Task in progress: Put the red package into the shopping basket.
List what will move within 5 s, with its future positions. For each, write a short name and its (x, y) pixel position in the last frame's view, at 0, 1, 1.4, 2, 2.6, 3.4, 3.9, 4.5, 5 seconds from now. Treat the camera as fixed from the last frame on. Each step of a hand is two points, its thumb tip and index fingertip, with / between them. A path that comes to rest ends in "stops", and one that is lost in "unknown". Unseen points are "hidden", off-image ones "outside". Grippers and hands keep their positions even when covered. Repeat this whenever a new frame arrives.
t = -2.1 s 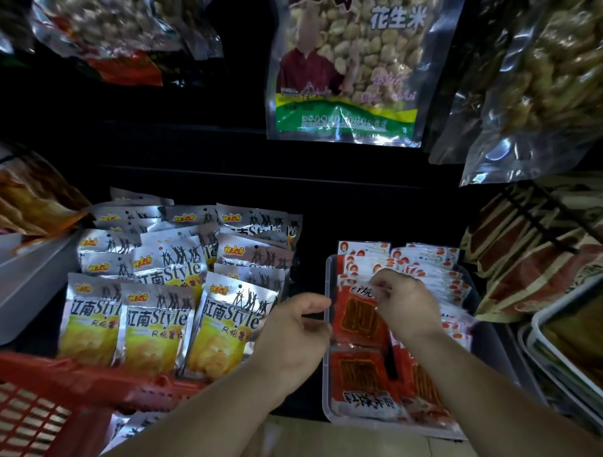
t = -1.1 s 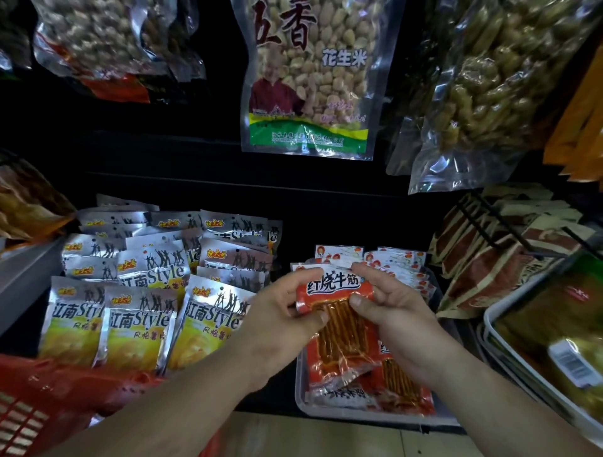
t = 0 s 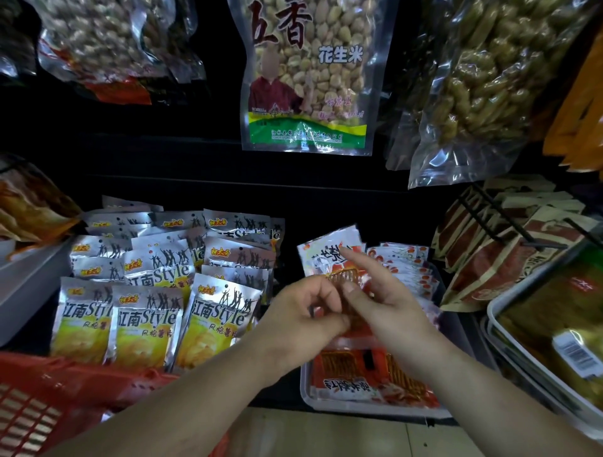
red snack package: (343, 285) (339, 299) (343, 296) (348, 327) (340, 317) (332, 308) (324, 319) (345, 333) (342, 293)
left hand: (340, 318)/(338, 316) (336, 311)/(334, 268) (349, 326)/(351, 321) (322, 305)/(332, 303) (310, 325)/(315, 295) (303, 313)/(305, 289) (323, 312)/(323, 285) (345, 326)/(339, 263) (335, 325)/(332, 284)
right hand: (343, 280)/(341, 246) (361, 326)/(347, 276) (349, 284)/(343, 263) (361, 307)/(354, 303) (338, 342)/(329, 336) (356, 292)/(348, 293) (344, 287)/(338, 285) (358, 306)/(356, 271) (344, 336)/(346, 284)

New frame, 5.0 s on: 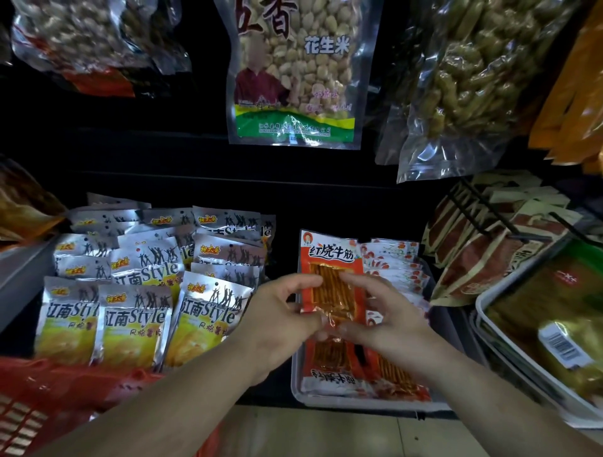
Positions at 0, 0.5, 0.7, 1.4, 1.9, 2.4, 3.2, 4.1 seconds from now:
red snack package: (331, 287) (337, 296) (340, 301) (340, 303) (342, 289) (362, 308) (331, 304) (330, 301)
left hand: (325, 320)/(322, 279) (343, 303)/(351, 308) (325, 298)/(322, 297) (332, 323)/(332, 288) (355, 333)/(343, 272) (352, 296)/(357, 281) (310, 313)/(322, 299) (298, 299)/(300, 279)
right hand: (334, 331)/(336, 279) (341, 289)/(342, 246) (347, 291)/(347, 245) (351, 301)/(353, 262) (364, 298)/(358, 249) (368, 268)/(366, 217) (351, 324)/(340, 321) (335, 291)/(342, 262)

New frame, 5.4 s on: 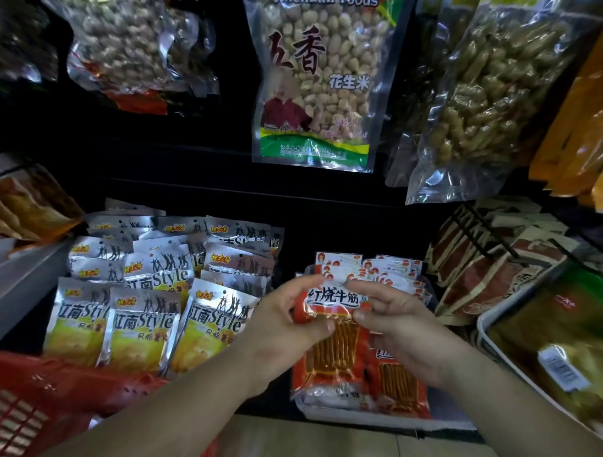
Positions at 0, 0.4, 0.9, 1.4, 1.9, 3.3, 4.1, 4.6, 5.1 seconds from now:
red snack package: (332, 337) (338, 324) (339, 302) (345, 318) (344, 323) (329, 299) (330, 322) (306, 336) (96, 429)
left hand: (336, 322)/(329, 272) (333, 316)/(320, 273) (328, 321)/(324, 271) (332, 313)/(340, 309) (327, 317)/(330, 290) (301, 308)/(309, 290) (311, 285)/(310, 285) (301, 293)/(306, 288) (103, 382)/(99, 382)
right hand: (353, 318)/(341, 286) (347, 333)/(342, 284) (347, 348)/(343, 275) (360, 291)/(352, 260) (356, 301)/(359, 304) (342, 276)/(342, 268) (346, 285)/(338, 285) (333, 282)/(329, 280) (146, 352)/(156, 355)

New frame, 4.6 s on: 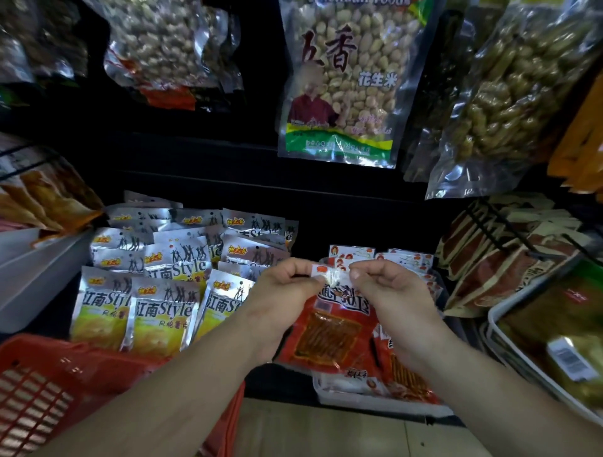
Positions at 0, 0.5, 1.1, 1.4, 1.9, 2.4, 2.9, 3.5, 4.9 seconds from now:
red snack package: (330, 323) (138, 405) outside hidden hidden hidden hidden hidden hidden
red snack package: hidden hidden (330, 313) (330, 313) (357, 304) (357, 304) (363, 276) (389, 303) (432, 284)
left hand: (323, 282)/(328, 277) (141, 363)/(138, 363) (145, 392)/(161, 381) (267, 332)/(276, 322) (344, 289)/(342, 280) (338, 288)/(341, 289) (341, 260)/(333, 252) (366, 246)/(377, 228) (435, 357)/(452, 353)
right hand: (354, 272)/(350, 270) (180, 336)/(189, 339) (198, 341)/(207, 349) (327, 297)/(331, 306) (382, 284)/(377, 286) (385, 287)/(380, 285) (371, 255)/(375, 255) (415, 261)/(426, 217) (444, 258)/(445, 212)

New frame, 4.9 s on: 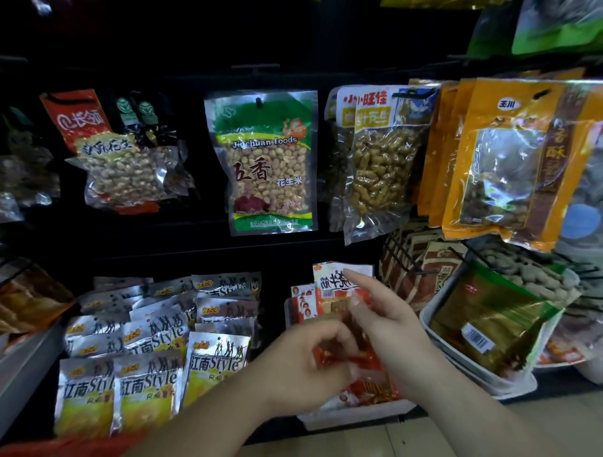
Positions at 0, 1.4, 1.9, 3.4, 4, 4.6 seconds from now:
red snack package: (345, 316) (330, 321) (329, 327) (316, 328) (308, 319) (339, 339)
left hand: (352, 363)/(356, 358) (345, 320)/(340, 285) (309, 335)/(326, 297) (280, 335)/(288, 323) (306, 312)/(306, 296) (337, 312)/(333, 280)
right hand: (350, 296)/(342, 269) (339, 349)/(332, 277) (325, 298)/(331, 263) (324, 310)/(321, 311) (328, 289)/(331, 286) (353, 315)/(349, 284)

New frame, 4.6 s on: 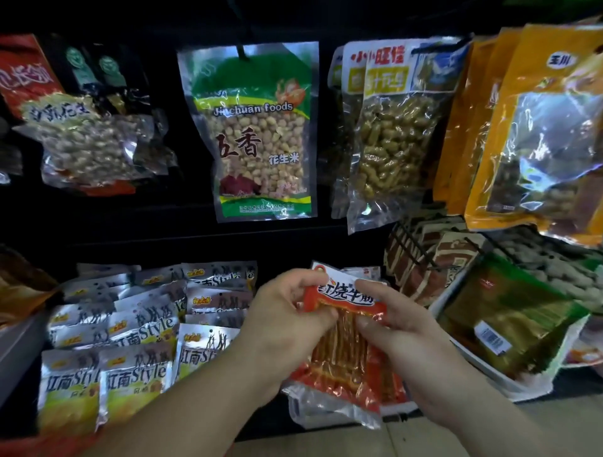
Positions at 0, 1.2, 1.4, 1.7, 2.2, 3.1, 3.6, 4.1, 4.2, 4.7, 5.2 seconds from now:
red snack package: (339, 344) (360, 344) (366, 340) (363, 338) (324, 335) (312, 322) (315, 318) (307, 324) (308, 325) (306, 315) (308, 328)
left hand: (337, 313)/(333, 276) (350, 341)/(347, 293) (360, 359)/(353, 289) (350, 362)/(352, 303) (310, 337)/(317, 295) (302, 321)/(289, 299) (289, 329)/(286, 298) (287, 331)/(281, 299) (285, 332)/(277, 300) (285, 329)/(286, 308) (292, 324)/(300, 311)
right hand: (356, 317)/(352, 281) (373, 323)/(370, 273) (378, 314)/(385, 269) (373, 318)/(380, 264) (334, 323)/(343, 276) (319, 304)/(312, 291) (336, 302)/(330, 304) (304, 309)/(302, 310) (313, 313)/(305, 310) (310, 299)/(302, 296) (308, 291)/(325, 282)

